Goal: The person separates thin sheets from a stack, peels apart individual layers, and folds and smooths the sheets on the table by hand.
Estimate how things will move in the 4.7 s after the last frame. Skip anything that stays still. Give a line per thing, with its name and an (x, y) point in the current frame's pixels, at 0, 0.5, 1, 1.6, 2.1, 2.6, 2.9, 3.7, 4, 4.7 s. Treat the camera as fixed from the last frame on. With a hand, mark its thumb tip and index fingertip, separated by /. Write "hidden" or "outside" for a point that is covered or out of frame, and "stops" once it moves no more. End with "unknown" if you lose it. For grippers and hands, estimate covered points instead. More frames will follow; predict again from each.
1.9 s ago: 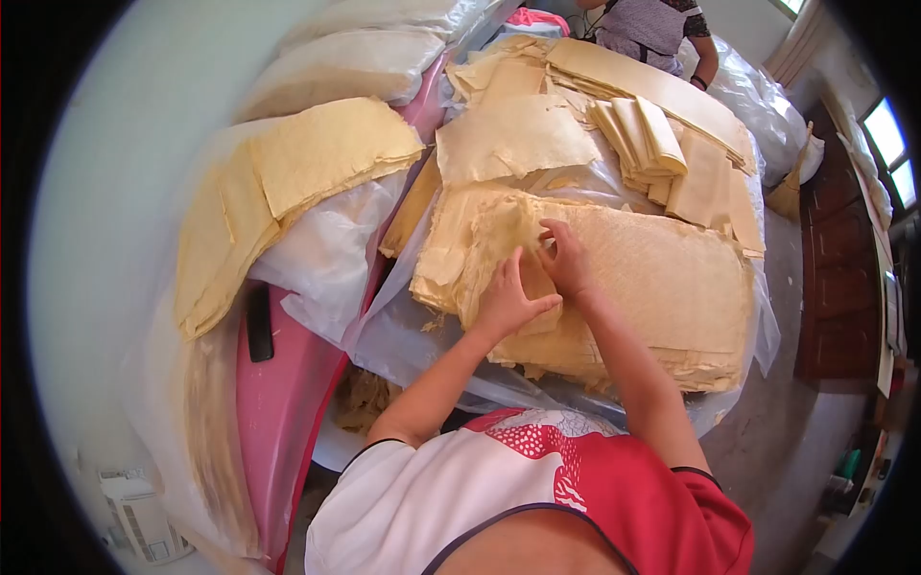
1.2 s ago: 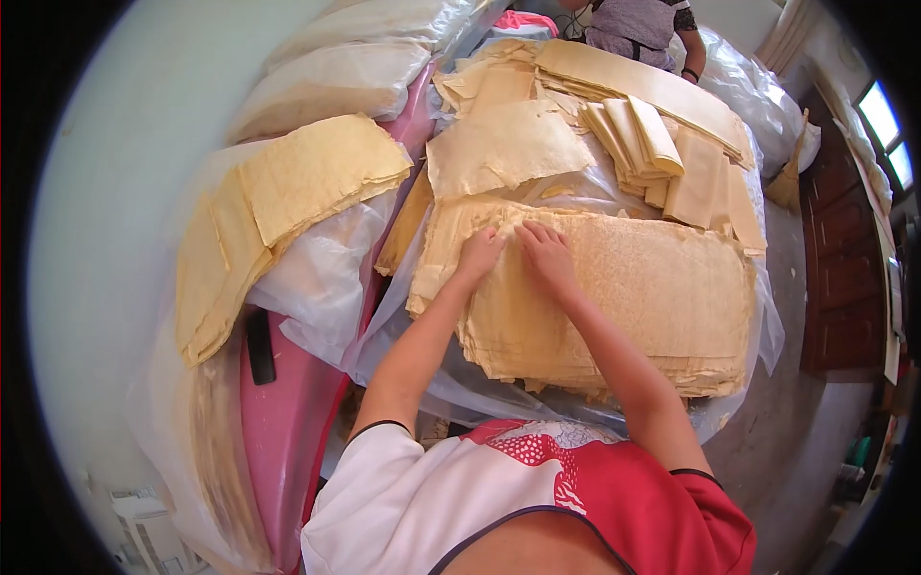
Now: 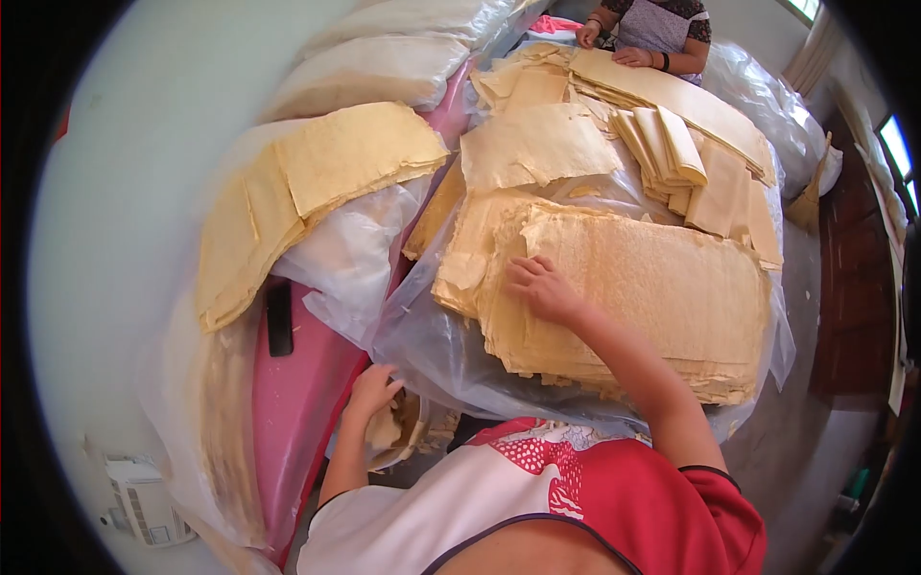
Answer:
left hand: (401, 381)/(394, 373) (483, 318)/(475, 302) (506, 310)/(517, 297) (501, 305)/(515, 300) (500, 304)/(501, 295) (506, 314)/(511, 317) (501, 314)/(497, 310) (525, 247)/(516, 242) (529, 233)/(519, 229) (507, 219)/(508, 213)
right hand: (527, 294)/(507, 287) (537, 312)/(528, 306) (535, 340)/(539, 306) (547, 327)/(546, 329) (581, 306)/(568, 307) (547, 337)/(545, 329) (535, 358)/(535, 331) (541, 260)/(541, 241) (541, 252)/(540, 238) (542, 248)/(542, 235)

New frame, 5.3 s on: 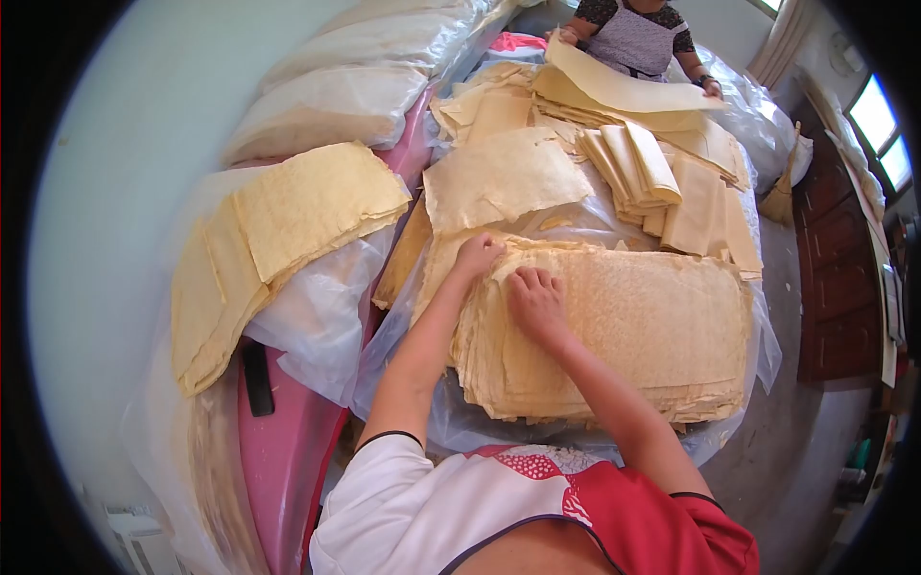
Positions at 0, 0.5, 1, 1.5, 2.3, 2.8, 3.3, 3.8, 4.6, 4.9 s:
crumpled tofu skin scraps: hidden hidden hidden (505, 254) (393, 470) hidden hidden hidden hidden hidden
left hand: (501, 250)/(492, 248) (491, 238)/(496, 241) (503, 254)/(494, 246) (512, 257)/(498, 262) (390, 443)/(389, 449) (446, 390)/(443, 377) (468, 355)/(463, 340) (447, 384)/(443, 382) (477, 395)/(469, 381) (474, 383)/(465, 370)
right hand: (517, 294)/(515, 278) (512, 264)/(507, 254) (514, 267)/(510, 258) (517, 272)/(517, 262) (514, 272)/(510, 261) (485, 389)/(475, 384) (513, 369)/(510, 367) (512, 372)/(511, 369) (533, 379)/(534, 378) (539, 377)/(540, 374)

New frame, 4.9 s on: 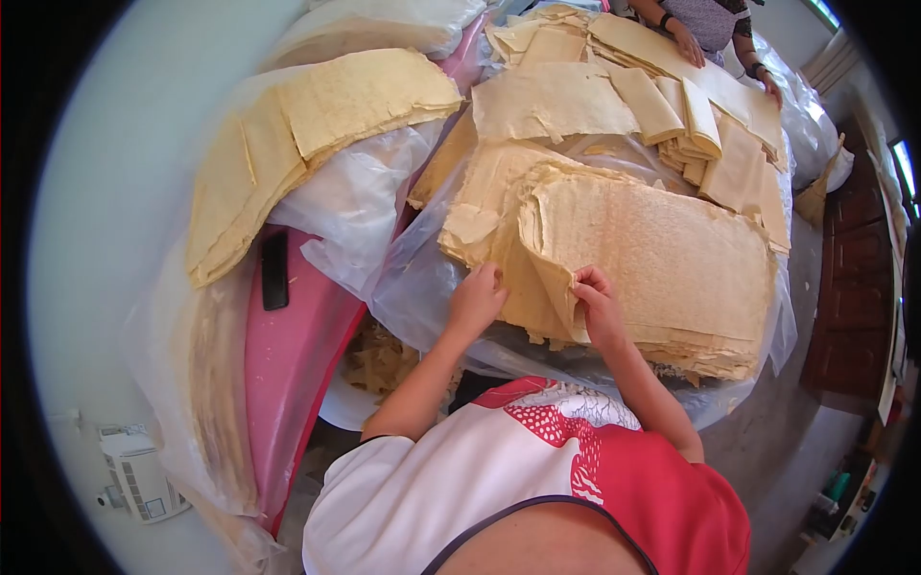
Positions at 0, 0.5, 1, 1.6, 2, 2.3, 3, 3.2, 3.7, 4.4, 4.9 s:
stack of tofu skin sheets: (642, 264) (642, 265) (644, 265) (648, 264) (646, 264) (645, 264) (646, 261) (650, 263) (650, 267) (660, 272) (661, 277)
tofu skin edge trimmings: hidden hidden hidden hidden hidden hidden (506, 258) (508, 264) (434, 380) hidden hidden
left hand: (504, 288)/(497, 273) (518, 271)/(518, 263) (505, 218)/(503, 211) (502, 233)/(501, 226) (522, 253)/(521, 236) (517, 256)/(511, 239) (510, 249)/(511, 242) (516, 253)/(512, 249) (424, 382)/(419, 378) (523, 286)/(513, 265) (541, 250)/(538, 253)
right hand: (573, 287)/(574, 283) (586, 288)/(586, 282) (578, 290)/(576, 285) (583, 293)/(581, 286) (585, 292)/(584, 283) (584, 292)/(583, 284) (546, 244)/(549, 224) (543, 244)/(543, 219) (541, 241)/(540, 217) (591, 347)/(604, 304) (575, 318)/(577, 293)

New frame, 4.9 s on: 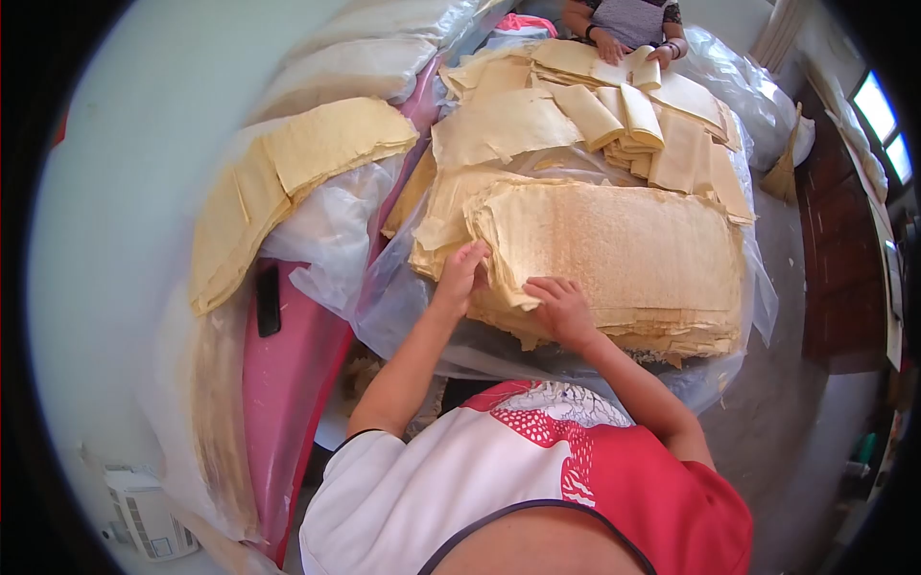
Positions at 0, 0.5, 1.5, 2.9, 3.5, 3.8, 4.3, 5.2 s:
stack of tofu skin sheets: (610, 259) (618, 226) (620, 250) (602, 283) (600, 286) (609, 283) (616, 284) (599, 281)
bunch of tofu skin strips: hidden hidden hidden (691, 323) (686, 449) (700, 399) (687, 333) (688, 330)
left hand: (491, 250)/(489, 253) (462, 279)/(456, 275) (527, 279)/(527, 273) (700, 266)/(700, 262) (698, 265)/(696, 262) (700, 262)/(701, 261) (671, 248)/(674, 253) (637, 255)/(672, 231)
right hand: (534, 309)/(531, 285) (637, 204)/(616, 197) (568, 307)/(578, 279) (704, 274)/(707, 275) (655, 474)/(655, 479) (715, 352)/(714, 363) (699, 277)/(702, 270) (696, 280)/(706, 256)

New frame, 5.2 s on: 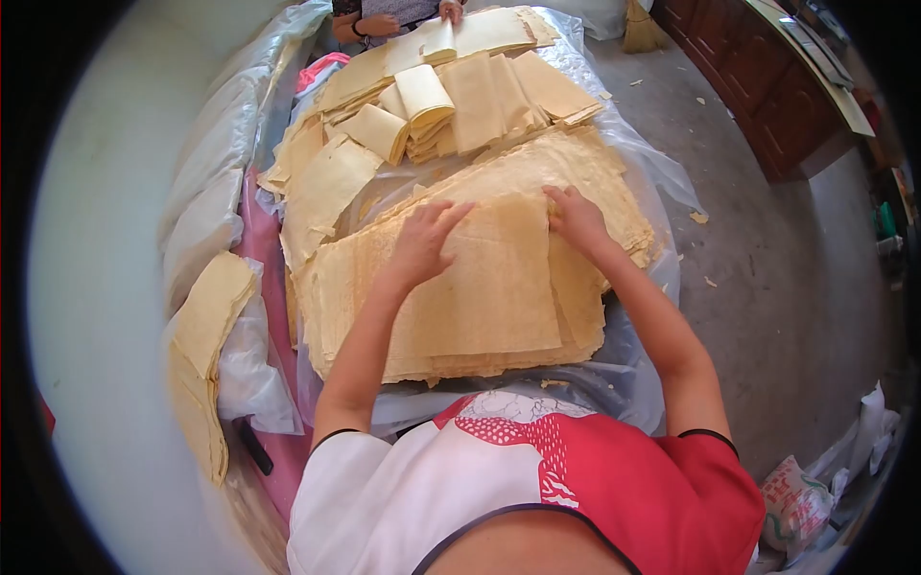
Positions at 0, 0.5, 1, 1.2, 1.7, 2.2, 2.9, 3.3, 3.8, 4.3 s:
stack of tofu skin sheets: (450, 293) (453, 293) (450, 295) (453, 294) (449, 298) (448, 297) (466, 295) stops
bunch of tofu skin strips: (576, 277) (568, 297) (573, 272) (571, 268) (569, 298) (608, 358) (612, 295) (608, 308) (636, 438) (612, 325)
left hand: (455, 254)/(470, 208) (467, 225)/(472, 219) (400, 275)/(420, 261) (444, 269)/(443, 251) (494, 250)/(512, 217) (509, 253)/(532, 226) (550, 228)/(558, 216) (569, 239)/(571, 235) (547, 215)/(547, 213) (462, 215)/(464, 213)
right hand: (553, 221)/(549, 189) (538, 275)/(541, 250) (547, 215)/(553, 203) (547, 209)/(549, 198) (527, 261)/(535, 257) (598, 327)/(597, 330) (589, 240)/(590, 231) (584, 263)/(586, 264) (633, 479)/(635, 476) (593, 257)/(597, 248)

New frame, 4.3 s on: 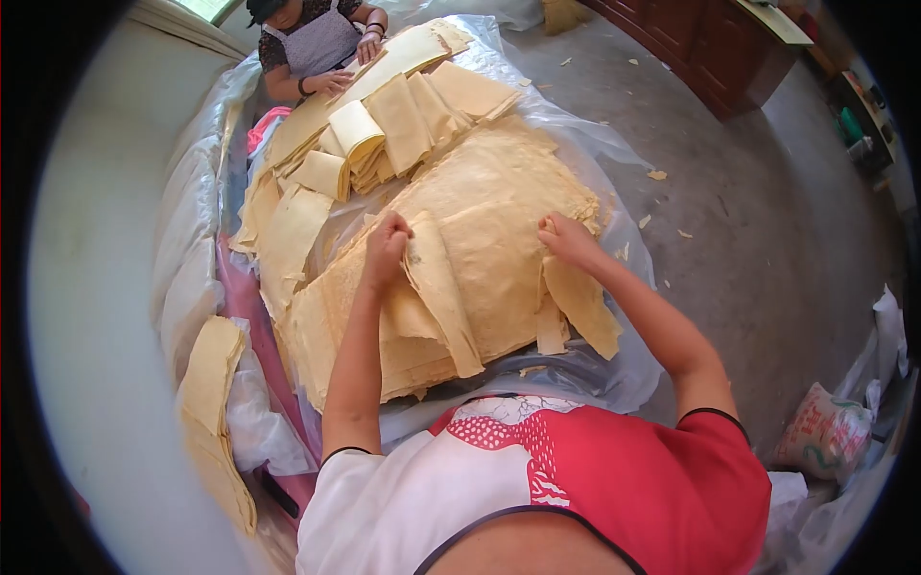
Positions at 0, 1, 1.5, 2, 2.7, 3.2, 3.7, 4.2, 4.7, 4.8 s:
stack of tofu skin sheets: (429, 300) (423, 312) (424, 309) (427, 310) (428, 304) (430, 311) (410, 300) (399, 299) (399, 291) (399, 291)
bunch of tofu skin strips: (576, 299) (521, 293) (541, 275) (531, 300) (587, 319) (568, 281) (641, 374) (478, 311) (298, 478) (319, 486)
left hand: (401, 231)/(404, 229) (440, 249)/(438, 219) (431, 248)/(435, 232) (458, 249)/(467, 223) (507, 233)/(498, 202) (500, 224)/(503, 223) (428, 171)/(426, 169) (503, 312)/(509, 262) (300, 471)/(289, 456) (329, 486)/(310, 474)
right hand: (539, 238)/(542, 229) (461, 259)/(479, 245) (477, 219)/(489, 224) (496, 277)/(488, 273) (561, 264)/(555, 245) (518, 229)/(519, 222) (627, 418)/(628, 413) (451, 236)/(453, 239) (362, 397)/(341, 394) (381, 376)/(365, 370)

